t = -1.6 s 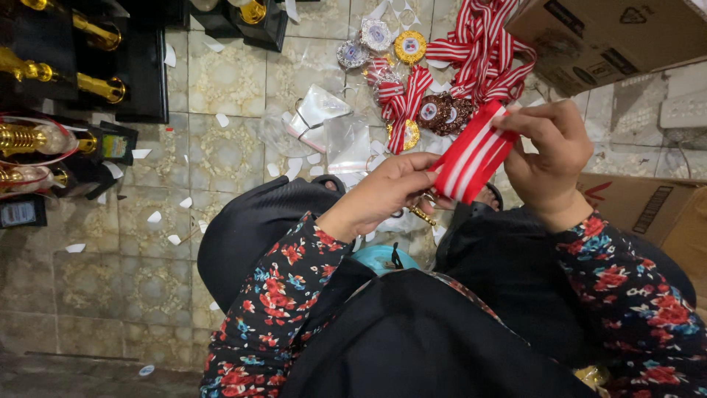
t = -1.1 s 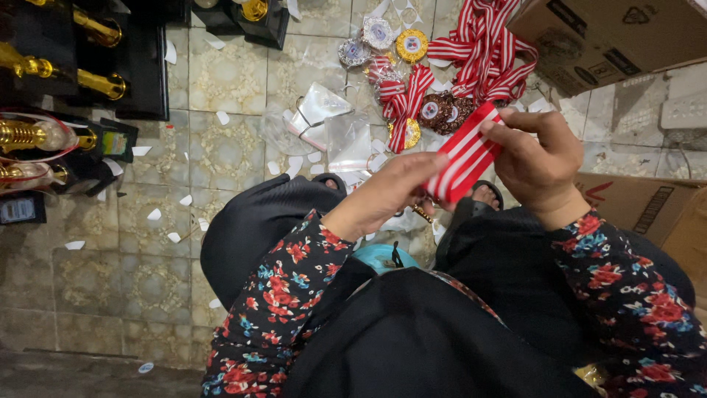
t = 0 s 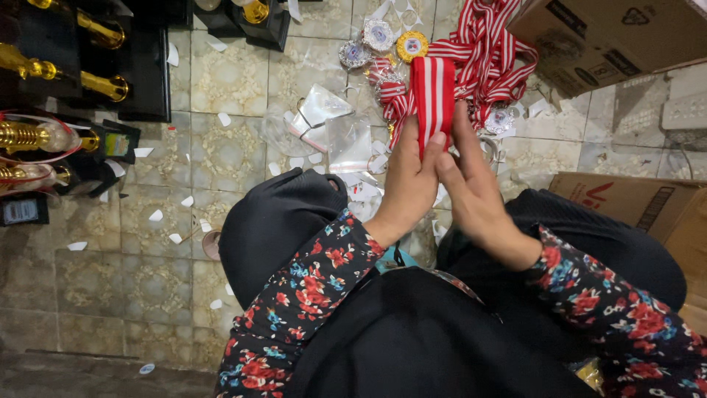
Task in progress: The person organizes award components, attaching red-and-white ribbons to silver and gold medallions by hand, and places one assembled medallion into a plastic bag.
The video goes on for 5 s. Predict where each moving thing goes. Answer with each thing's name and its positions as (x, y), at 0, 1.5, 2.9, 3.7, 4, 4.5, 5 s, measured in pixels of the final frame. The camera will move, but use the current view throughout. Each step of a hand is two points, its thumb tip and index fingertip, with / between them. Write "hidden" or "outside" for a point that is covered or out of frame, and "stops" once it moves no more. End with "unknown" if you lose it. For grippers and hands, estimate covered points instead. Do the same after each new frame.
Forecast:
gold medal with red-and-white ribbon: (433, 122) (427, 227) (439, 186) (448, 147) (445, 142) (433, 140) (401, 134)
left hand: (435, 135)/(432, 116) (453, 165)/(463, 166) (436, 148)/(437, 135) (410, 121)/(427, 139) (447, 152)/(432, 140) (434, 157)/(422, 127) (405, 147)/(396, 128)
right hand: (443, 155)/(460, 103) (460, 148)/(449, 156) (451, 189)/(449, 177) (461, 151)/(469, 131) (459, 153)/(465, 127) (435, 149)/(431, 147) (413, 148)/(426, 129)

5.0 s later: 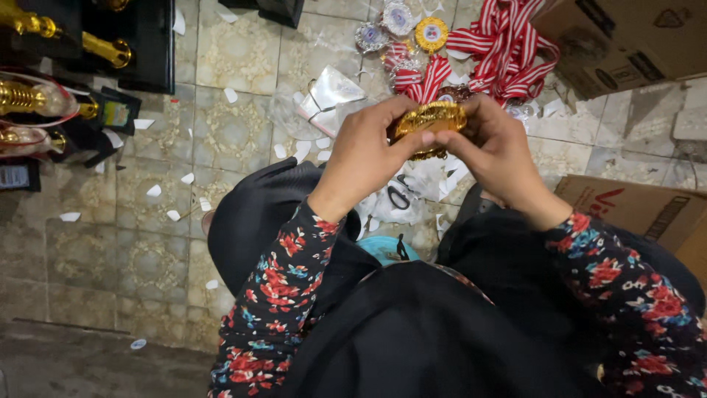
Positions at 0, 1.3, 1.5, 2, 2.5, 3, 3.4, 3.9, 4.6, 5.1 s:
gold medal with red-and-white ribbon: (429, 123) (315, 52) (316, 55) (319, 57) (307, 56) (305, 56) (308, 56) (411, 100) (505, 107) (576, 117)
small clear plastic bag: (356, 128) (356, 128) (354, 130) (348, 119) (351, 129) (349, 133) (351, 117) (403, 50) (463, 58) (524, 95)
left hand: (435, 136)/(425, 115) (312, 56)/(303, 53) (314, 60)/(302, 56) (318, 61)/(305, 58) (305, 64)/(293, 56) (303, 62)/(290, 58) (305, 59)/(297, 61) (408, 103)/(399, 81) (503, 117)/(496, 89) (469, 88)/(514, 49)
right hand: (439, 138)/(454, 119) (365, 138)/(362, 105) (371, 134)/(369, 117) (365, 112)/(361, 109) (371, 120)/(369, 115) (365, 120)/(365, 125) (369, 117)/(367, 110) (437, 38)/(434, 38) (510, 134)/(535, 79) (577, 134)/(570, 119)

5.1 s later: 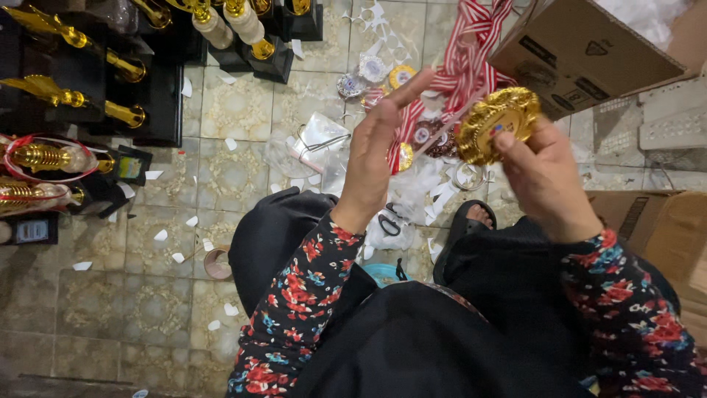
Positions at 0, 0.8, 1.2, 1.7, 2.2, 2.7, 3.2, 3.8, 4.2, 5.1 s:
gold medal with red-and-white ribbon: (497, 125) (487, 129) (472, 182) (507, 127) (513, 120) (495, 130) (498, 134) (466, 151) (457, 162) (447, 167)
small clear plastic bag: (440, 108) (418, 93) (412, 118) (438, 128) (433, 132) (422, 144) (425, 139) (427, 148) (424, 148) (436, 158)
left hand: (388, 105)/(429, 76) (384, 114)/(422, 68) (442, 143)/(425, 95) (422, 132)/(434, 130) (423, 137)/(415, 141) (431, 146)/(420, 150) (414, 133)/(412, 131) (421, 147)/(421, 141) (412, 138)/(416, 142) (432, 165)/(429, 145)
right hand: (500, 138)/(495, 128) (493, 142)/(478, 128) (478, 195)/(476, 172) (505, 142)/(509, 112) (512, 132)/(516, 112) (493, 143)/(503, 131) (497, 147)/(503, 127) (469, 160)/(470, 157) (451, 175)/(456, 174) (486, 157)/(501, 143)

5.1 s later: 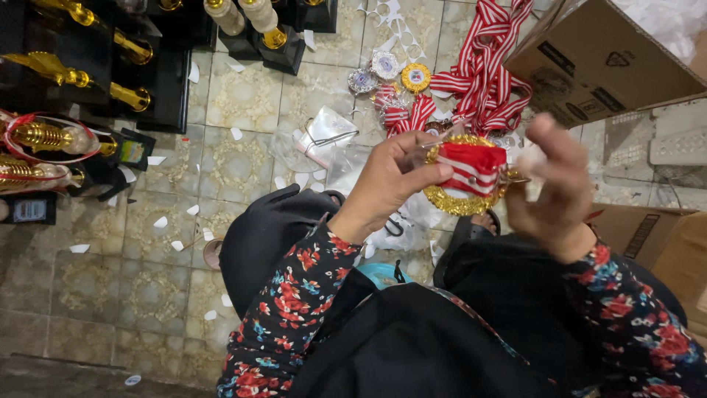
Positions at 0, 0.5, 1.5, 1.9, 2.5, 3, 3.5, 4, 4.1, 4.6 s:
gold medal with red-and-white ribbon: (465, 175) (467, 159) (450, 209) (450, 213) (443, 185) (448, 197) (452, 201) (452, 199) (445, 194) (424, 172)
small clear plastic bag: (455, 166) (465, 161) (453, 196) (452, 200) (445, 176) (451, 181) (454, 188) (455, 186) (450, 181) (430, 160)
left hand: (451, 173)/(447, 151) (466, 183)/(462, 141) (446, 153)/(468, 147) (443, 153)/(466, 151) (423, 137)/(449, 139) (451, 160)/(461, 152) (456, 172)/(462, 166) (456, 163)/(468, 163) (436, 149)/(453, 152) (387, 117)/(410, 120)
right hand: (507, 168)/(528, 156) (487, 174)/(495, 136) (465, 182)/(463, 177) (465, 185)/(461, 178) (500, 145)/(493, 143) (473, 159)/(497, 141) (469, 158)/(474, 161) (514, 145)/(508, 142) (549, 129)/(551, 121) (496, 172)/(481, 125)

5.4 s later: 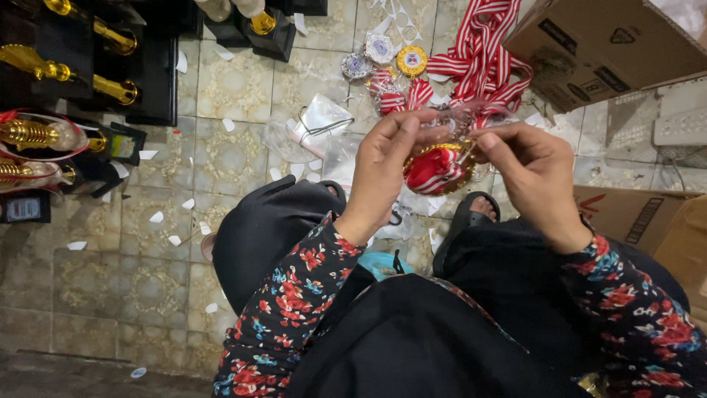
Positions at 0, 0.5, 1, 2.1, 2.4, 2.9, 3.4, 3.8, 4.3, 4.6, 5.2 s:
gold medal with red-and-white ribbon: (439, 168) (442, 166) (451, 200) (459, 180) (483, 145) (496, 136) (463, 100) (401, 121) (385, 86) stops
small clear plastic bag: (445, 151) (447, 152) (454, 189) (465, 166) (488, 137) (502, 123) (468, 94) (401, 117) (385, 84) stops
left hand: (412, 120)/(433, 112) (418, 134)/(431, 121) (398, 155)/(427, 157) (436, 159)/(438, 149) (459, 177)/(441, 114) (438, 143)/(452, 144) (321, 89)/(323, 65) (281, 96)/(289, 82) (275, 87)/(287, 77) (280, 88)/(291, 78) (296, 89)/(310, 81)
right hand: (484, 135)/(478, 129) (497, 141)/(488, 124) (517, 157)/(515, 159) (487, 168)/(466, 139) (509, 137)/(503, 125) (528, 125)/(565, 163) (478, 87)/(479, 79) (415, 114)/(420, 112) (396, 98)/(398, 98) (412, 117)/(413, 110) (404, 150)/(417, 134)

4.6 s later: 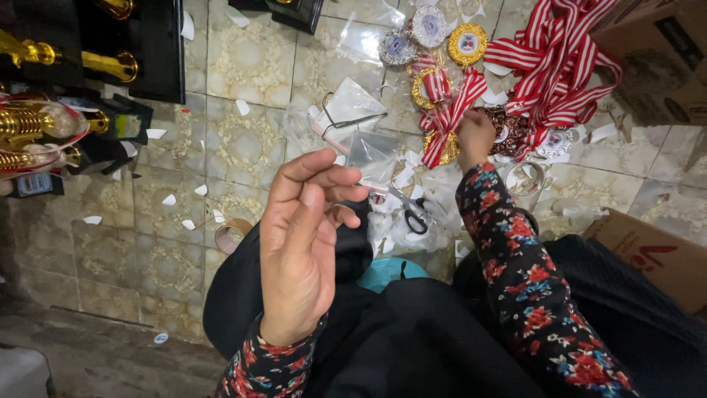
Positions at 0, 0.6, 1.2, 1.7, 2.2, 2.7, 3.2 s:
gold medal with red-and-white ribbon: (441, 147) (446, 149) (545, 103) outside (581, 335) (510, 275) (458, 218)
crumpled translucent plastic wrap: (441, 192) (441, 192) (441, 192) (441, 192) (441, 192) (441, 192) (458, 180)
left hand: (316, 190)/(330, 159) (338, 188)/(355, 160) (360, 210)/(377, 178) (390, 229)/(401, 190) (539, 334)/(534, 260) (484, 283)/(475, 254) (440, 248)/(426, 237)
right hand: (460, 123)/(462, 114) (443, 153)/(460, 137) (537, 101)/(554, 97) outside (583, 292)/(658, 260) (491, 168)/(510, 150) (440, 201)/(496, 174)

